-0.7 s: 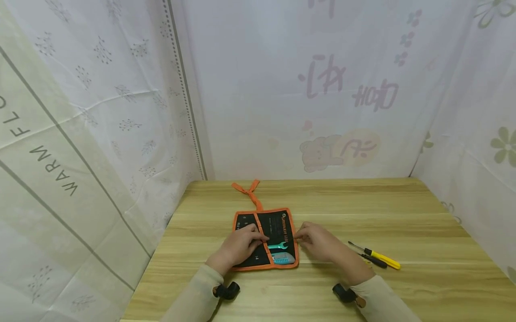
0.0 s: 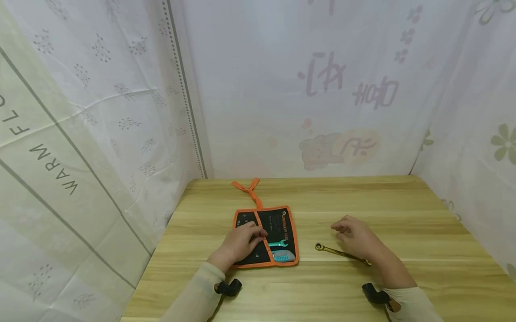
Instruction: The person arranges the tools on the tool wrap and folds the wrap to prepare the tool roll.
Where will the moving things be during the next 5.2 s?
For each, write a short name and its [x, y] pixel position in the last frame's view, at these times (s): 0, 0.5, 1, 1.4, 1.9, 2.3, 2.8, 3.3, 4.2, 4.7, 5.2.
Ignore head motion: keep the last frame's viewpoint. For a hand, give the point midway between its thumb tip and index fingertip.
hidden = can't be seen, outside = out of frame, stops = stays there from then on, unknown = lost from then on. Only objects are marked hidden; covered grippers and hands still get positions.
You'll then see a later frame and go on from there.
yellow-handled screwdriver: [373, 250] [373, 250] [373, 250] [373, 250] [373, 250] [377, 252] [380, 252] [380, 249] [379, 242] [361, 235] [345, 230]
right hand: [329, 234] [348, 232] [362, 236] [369, 243] [376, 256] [376, 259] [378, 259] [379, 255] [377, 248] [360, 240] [344, 234]

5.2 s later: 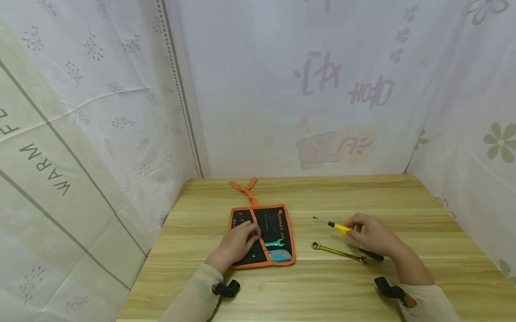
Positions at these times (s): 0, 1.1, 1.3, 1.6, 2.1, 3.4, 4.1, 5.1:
yellow-handled screwdriver: [341, 228] [316, 226] [313, 227] [311, 228] [307, 228] [291, 234] [285, 233] [275, 234]
right hand: [340, 233] [315, 231] [312, 231] [309, 232] [305, 232] [289, 236] [282, 235] [273, 235]

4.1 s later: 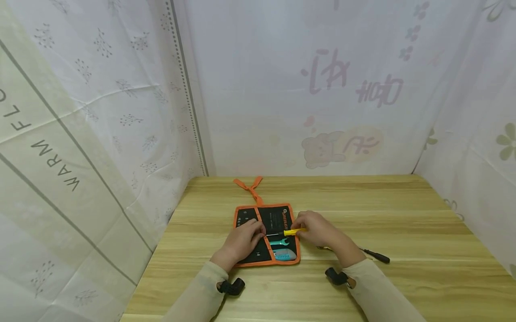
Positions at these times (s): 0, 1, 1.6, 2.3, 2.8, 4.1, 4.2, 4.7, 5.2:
yellow-handled screwdriver: [290, 233] [280, 233] [275, 234] [273, 235] [271, 235] [271, 235] [271, 236] [274, 234] [275, 234]
right hand: [287, 234] [278, 234] [273, 235] [269, 235] [268, 236] [268, 236] [268, 236] [275, 236] [287, 235]

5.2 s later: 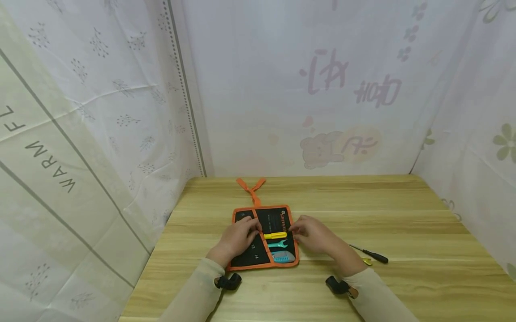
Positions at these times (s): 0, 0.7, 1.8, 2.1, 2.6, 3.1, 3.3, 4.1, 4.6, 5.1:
black-handled screwdriver: [370, 253] [370, 253] [370, 253] [370, 253] [370, 253] [371, 253] [371, 253] [371, 252] [365, 244] [349, 234]
right hand: [286, 236] [302, 232] [335, 232] [345, 234] [358, 245] [369, 255] [370, 257] [369, 257] [362, 247] [346, 239]

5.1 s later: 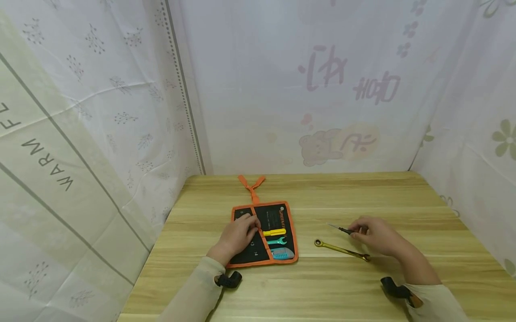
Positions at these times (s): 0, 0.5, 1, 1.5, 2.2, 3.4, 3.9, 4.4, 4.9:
black-handled screwdriver: [347, 231] [329, 224] [319, 222] [309, 218] [298, 215] [282, 219] [279, 223] [275, 225] [268, 226]
right hand: [344, 236] [328, 229] [317, 226] [306, 222] [295, 219] [280, 221] [275, 224] [272, 225] [265, 227]

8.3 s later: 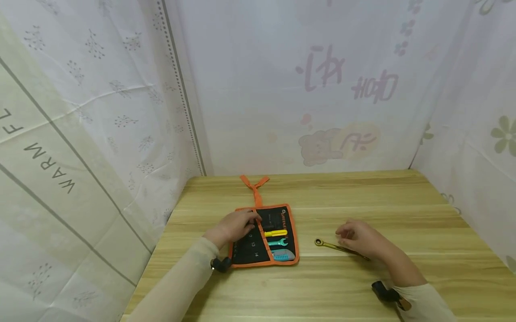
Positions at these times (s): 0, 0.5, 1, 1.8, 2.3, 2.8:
gold combination wrench: [343, 249] [343, 250] [342, 250] [343, 246] [340, 242] [331, 236]
right hand: [332, 240] [340, 251] [343, 254] [342, 246] [339, 241] [330, 236]

